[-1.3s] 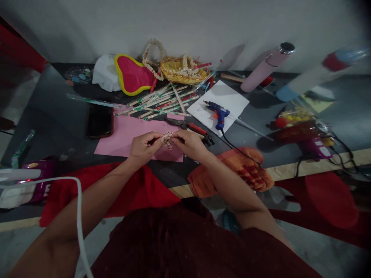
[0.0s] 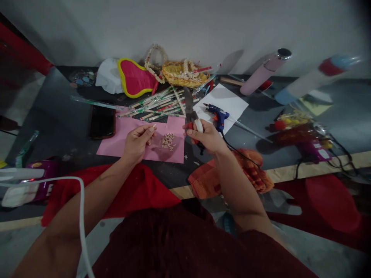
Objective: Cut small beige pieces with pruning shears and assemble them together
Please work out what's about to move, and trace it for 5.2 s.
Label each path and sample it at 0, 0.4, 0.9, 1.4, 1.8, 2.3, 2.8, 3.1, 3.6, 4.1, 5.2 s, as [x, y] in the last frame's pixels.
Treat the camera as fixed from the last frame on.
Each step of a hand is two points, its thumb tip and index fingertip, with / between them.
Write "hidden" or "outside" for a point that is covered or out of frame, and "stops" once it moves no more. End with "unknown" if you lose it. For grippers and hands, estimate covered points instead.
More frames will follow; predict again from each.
pruning shears with red and white handles: [192, 116] [170, 129] [168, 130] [167, 132] stops
small beige piece: [155, 127] [150, 125] [150, 129] [151, 132] [150, 133] [151, 137] [153, 133] [152, 134] stops
left hand: [155, 129]/[156, 128] [152, 127]/[153, 127] [155, 130]/[155, 135] [155, 132]/[156, 136] [154, 133]/[155, 139] [158, 139]/[156, 140] [156, 134]/[156, 136] [156, 135]/[156, 139] [156, 134]/[154, 140] [155, 135]/[156, 138] [158, 136]/[157, 140]
right hand: [187, 131]/[189, 128] [182, 141]/[175, 131] [178, 143]/[173, 134] [176, 143]/[173, 125] [179, 143]/[173, 126] [179, 143]/[171, 127] [178, 142]/[174, 125] [181, 144]/[173, 125] [176, 143]/[171, 128] [179, 143]/[173, 124] [180, 143]/[172, 125]

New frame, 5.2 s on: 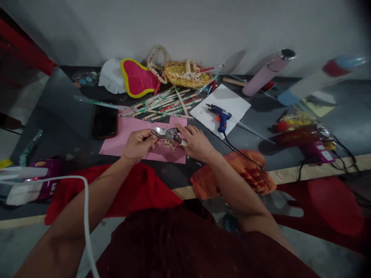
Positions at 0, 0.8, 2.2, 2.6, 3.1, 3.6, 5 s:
pruning shears with red and white handles: [170, 134] [171, 138] [185, 125] [190, 128] stops
small beige piece: [155, 136] [156, 141] [166, 142] [169, 142] [170, 142] [160, 131] [165, 136]
left hand: [161, 136]/[160, 140] [161, 144]/[160, 144] [167, 142]/[167, 142] [166, 143]/[170, 143] [165, 141]/[170, 143] [160, 132]/[161, 129] [166, 137]/[166, 138]
right hand: [182, 143]/[175, 125] [186, 145]/[174, 126] [185, 134]/[189, 120] [173, 143]/[171, 147] [173, 143]/[172, 147] [179, 138]/[174, 138] [181, 140]/[177, 140]

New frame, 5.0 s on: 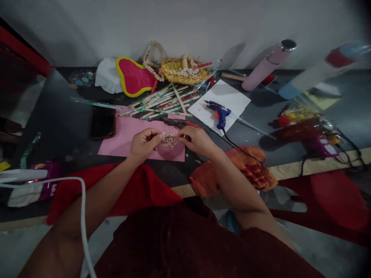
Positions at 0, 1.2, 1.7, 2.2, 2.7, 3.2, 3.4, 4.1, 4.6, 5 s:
pruning shears with red and white handles: [184, 126] [184, 126] [184, 126] [184, 126] [184, 126] [184, 126] [184, 126] [184, 126] [188, 112] [187, 112]
small beige piece: [162, 135] [168, 142] [170, 141] [171, 142] [170, 141] [168, 140] [165, 138] [155, 126] stops
left hand: [163, 136]/[163, 137] [171, 142]/[169, 145] [171, 143]/[170, 145] [171, 145]/[171, 143] [170, 144]/[170, 142] [169, 143]/[170, 143] [167, 140]/[167, 141] [157, 129]/[155, 131] stops
right hand: [178, 138]/[175, 138] [172, 143]/[168, 140] [172, 143]/[168, 141] [172, 141]/[172, 143] [171, 141]/[172, 144] [171, 140]/[172, 143] [174, 137]/[173, 139] [187, 135]/[192, 129] [189, 126]/[192, 124] [189, 136]/[182, 121]

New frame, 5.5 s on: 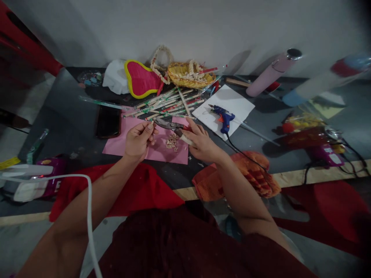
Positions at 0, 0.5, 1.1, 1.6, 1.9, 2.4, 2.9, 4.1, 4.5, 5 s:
pruning shears with red and white handles: [176, 128] [174, 130] stops
small beige piece: [153, 123] [153, 126] [154, 130] [153, 131] [156, 131] stops
left hand: [154, 125]/[155, 126] [156, 126]/[157, 129] [159, 130]/[159, 135] [158, 131]/[158, 137] [160, 131]/[160, 134] [161, 134]/[160, 138] stops
right hand: [193, 146]/[178, 131] [190, 146]/[177, 133] [186, 147]/[179, 132] [179, 146]/[177, 128] [179, 144]/[178, 127] [183, 145]/[178, 124] [179, 145]/[178, 129] stops

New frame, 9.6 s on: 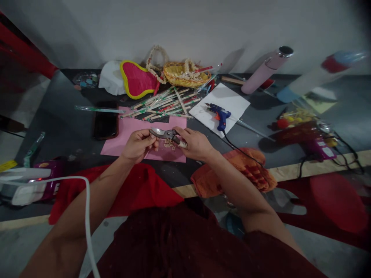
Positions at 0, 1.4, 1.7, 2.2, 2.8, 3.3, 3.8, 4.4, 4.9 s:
pruning shears with red and white handles: [169, 135] [185, 127] [188, 129] [188, 129] [186, 128] [195, 107] [180, 126] [172, 130] [171, 129]
small beige piece: [154, 137] [163, 135] [167, 140] [170, 140] [160, 131] [159, 129] [153, 124] [153, 127] [153, 130]
left hand: [161, 137]/[158, 140] [164, 138]/[162, 136] [167, 143]/[168, 141] [169, 142]/[169, 138] [161, 133]/[161, 132] [161, 132]/[159, 133] [155, 126]/[156, 129] [157, 130]/[156, 130] [158, 133]/[157, 134]
right hand: [177, 145]/[174, 129] [186, 136]/[187, 123] [177, 138]/[174, 136] [170, 145]/[170, 146] [191, 139]/[194, 136] [188, 130]/[195, 128] [184, 144]/[185, 141] [186, 143]/[177, 133] [185, 142]/[178, 133]

